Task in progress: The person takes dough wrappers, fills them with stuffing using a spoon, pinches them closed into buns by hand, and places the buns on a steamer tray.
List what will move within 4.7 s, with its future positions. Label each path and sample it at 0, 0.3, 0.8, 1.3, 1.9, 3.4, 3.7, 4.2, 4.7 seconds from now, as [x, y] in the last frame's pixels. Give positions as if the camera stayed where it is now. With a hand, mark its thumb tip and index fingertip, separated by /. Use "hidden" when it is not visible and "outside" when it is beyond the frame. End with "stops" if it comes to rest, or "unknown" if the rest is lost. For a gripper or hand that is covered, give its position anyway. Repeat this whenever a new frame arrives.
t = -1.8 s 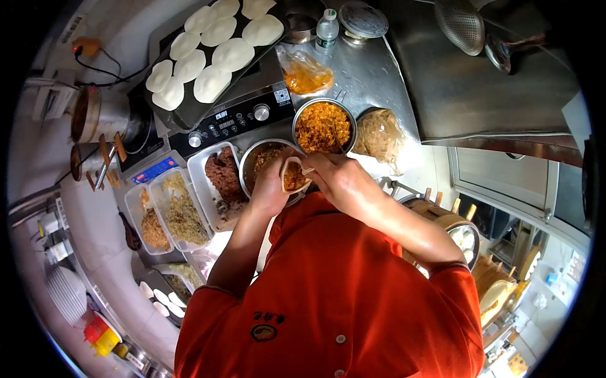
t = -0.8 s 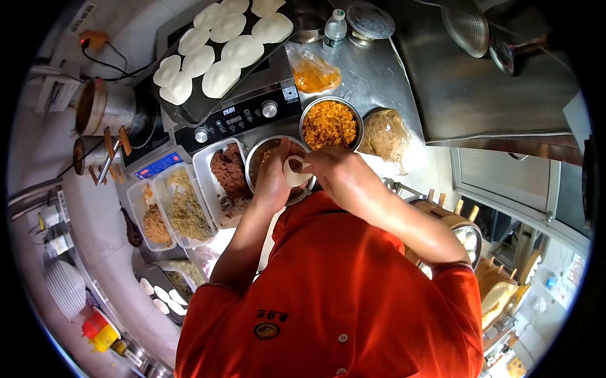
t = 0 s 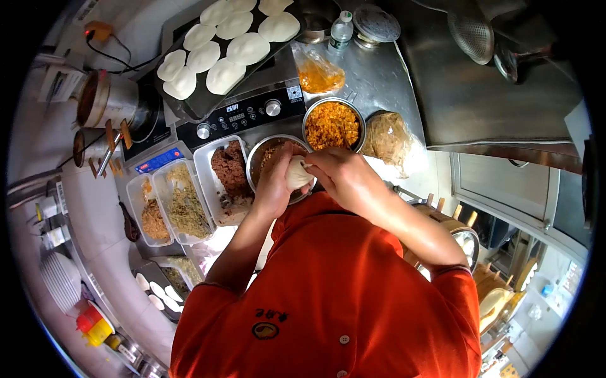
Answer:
stuffed dough bun: [299, 173] [299, 177] [308, 180] [320, 186] [289, 180] [308, 157] [310, 156] stops
left hand: [281, 142]/[303, 155] [283, 147]/[305, 161] [300, 149]/[314, 165] [316, 156]/[330, 174] [276, 161]/[292, 168] [290, 140]/[308, 141] [291, 137]/[310, 139] [289, 134]/[310, 136] [289, 132]/[315, 134]
right hand: [313, 172]/[310, 163] [316, 175]/[313, 163] [326, 180]/[326, 174] [344, 198]/[336, 180] [321, 141]/[320, 134] [329, 160]/[321, 155] [328, 161]/[324, 148] [328, 155]/[326, 149] [329, 158]/[331, 149]

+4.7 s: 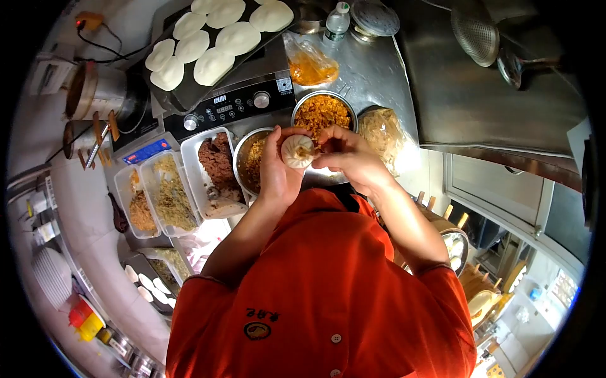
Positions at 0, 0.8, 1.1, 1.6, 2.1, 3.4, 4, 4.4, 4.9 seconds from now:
stuffed dough bun: [297, 151] [430, 252] [449, 280] [451, 290] [444, 287] [455, 297] hidden hidden hidden
dough wrapper / bun: [168, 75] [168, 75] [168, 75] [168, 75] [168, 75] [168, 75] [168, 75] [171, 74] [169, 58]
left hand: [275, 128]/[301, 131] [407, 184]/[420, 199] [415, 213]/[414, 227] [428, 231]/[424, 242] [409, 232]/[408, 242] [368, 232]/[375, 235] [189, 202]/[183, 195] [161, 72]/[151, 81] [152, 58]/[155, 56]
right hand: [315, 157]/[318, 148] [397, 244]/[423, 225] [442, 271]/[450, 272] [443, 278]/[455, 282] [437, 279]/[449, 284] [432, 260]/[444, 250] [323, 221]/[327, 212] [295, 217]/[302, 208] [314, 196]/[317, 187]

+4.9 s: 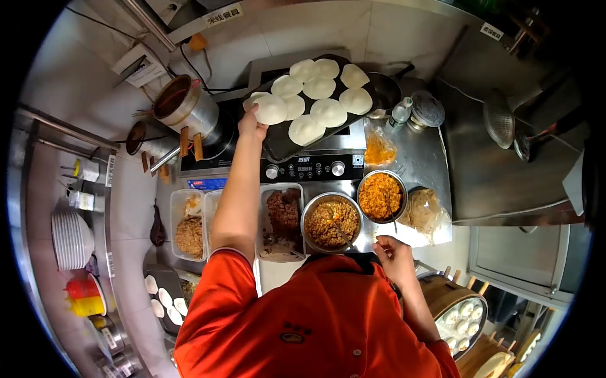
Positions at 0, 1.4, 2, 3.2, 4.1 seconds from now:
dough wrapper / bun: [270, 110] [331, 227] [348, 235] [346, 247] [365, 194]
metal spoon: [391, 214] [391, 214] [391, 214] [393, 199] [403, 205]
left hand: [257, 103]/[257, 103] [325, 208]/[346, 210] [335, 218]/[358, 212] [333, 233]/[349, 234] [359, 181]/[370, 179]
right hand: [377, 247]/[380, 240] [338, 254]/[340, 240] [360, 239]/[362, 244] [396, 209]/[394, 211] [410, 222]/[407, 213]

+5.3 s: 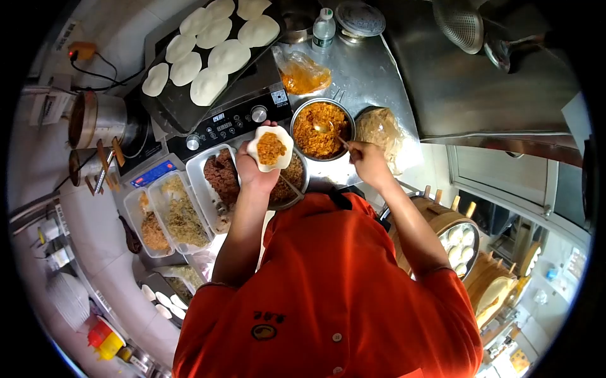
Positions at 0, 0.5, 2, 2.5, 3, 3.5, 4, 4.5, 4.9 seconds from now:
dough wrapper / bun: [271, 148] [268, 160] [305, 136] [267, 141] [269, 153] [300, 132] [291, 141] [293, 165] [296, 180]
metal spoon: [336, 137] [327, 155] [322, 160] [329, 147] [332, 151] [329, 146] [317, 159] [330, 140] [330, 140]
left hand: [251, 137]/[265, 122] [252, 149]/[265, 139] [281, 116]/[302, 111] [250, 136]/[264, 125] [251, 145]/[265, 136] [282, 119]/[296, 113] [270, 128]/[284, 121] [272, 150]/[292, 144] [285, 157]/[297, 155]
right hand: [356, 152]/[349, 149] [335, 163]/[336, 166] [347, 171]/[335, 176] [333, 160]/[334, 162] [340, 157]/[336, 159] [344, 166]/[340, 156] [342, 171]/[329, 172] [314, 164]/[317, 156] [314, 173]/[313, 163]

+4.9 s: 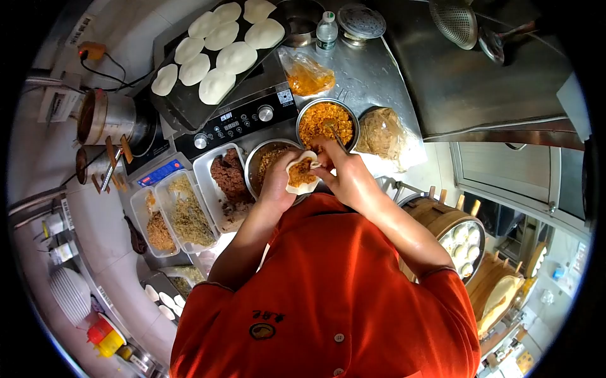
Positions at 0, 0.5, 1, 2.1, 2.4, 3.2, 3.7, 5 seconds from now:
dough wrapper / bun: [302, 173] [299, 181] [292, 177] [283, 173] [280, 173] [281, 176] [285, 180] [279, 185]
left hand: [291, 152]/[302, 150] [292, 154]/[305, 156] [290, 158]/[304, 160] [272, 147]/[291, 159] [268, 147]/[287, 158] [263, 149]/[286, 159] [270, 151]/[288, 159] [265, 164]/[281, 171]
right hand: [319, 165]/[318, 155] [317, 173]/[316, 164] [312, 176]/[309, 165] [298, 172]/[294, 164] [295, 171]/[291, 164] [296, 170]/[293, 163] [300, 174]/[296, 167] [340, 142]/[341, 144]

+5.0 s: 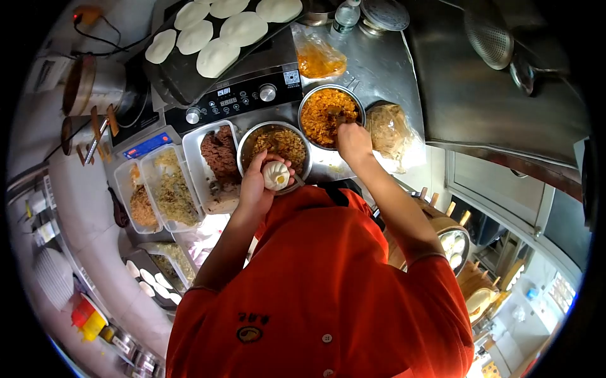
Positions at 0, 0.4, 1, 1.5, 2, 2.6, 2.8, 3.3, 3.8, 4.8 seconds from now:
dough wrapper / bun: [276, 175] [276, 170] [314, 135] [323, 132] [312, 128] [303, 131] [308, 130] [306, 129] [320, 145] [445, 275]
metal spoon: [341, 119] [342, 124] [346, 136] [339, 139] [358, 121] [360, 150] [355, 154] [366, 144] [359, 125] [438, 239]
left hand: [262, 151]/[279, 160] [264, 148]/[281, 155] [298, 113]/[318, 119] [305, 110]/[325, 111] [292, 108]/[320, 111] [282, 116]/[304, 112] [287, 112]/[310, 112] [283, 113]/[307, 111] [293, 117]/[331, 123] [435, 245]/[429, 253]
right hand: [344, 135]/[344, 136] [352, 129]/[352, 128] [360, 168]/[358, 151] [353, 175]/[353, 152] [371, 150]/[371, 131] [393, 179]/[386, 163] [388, 183]/[380, 166] [397, 175]/[392, 158] [362, 152]/[372, 125] [441, 277]/[449, 278]

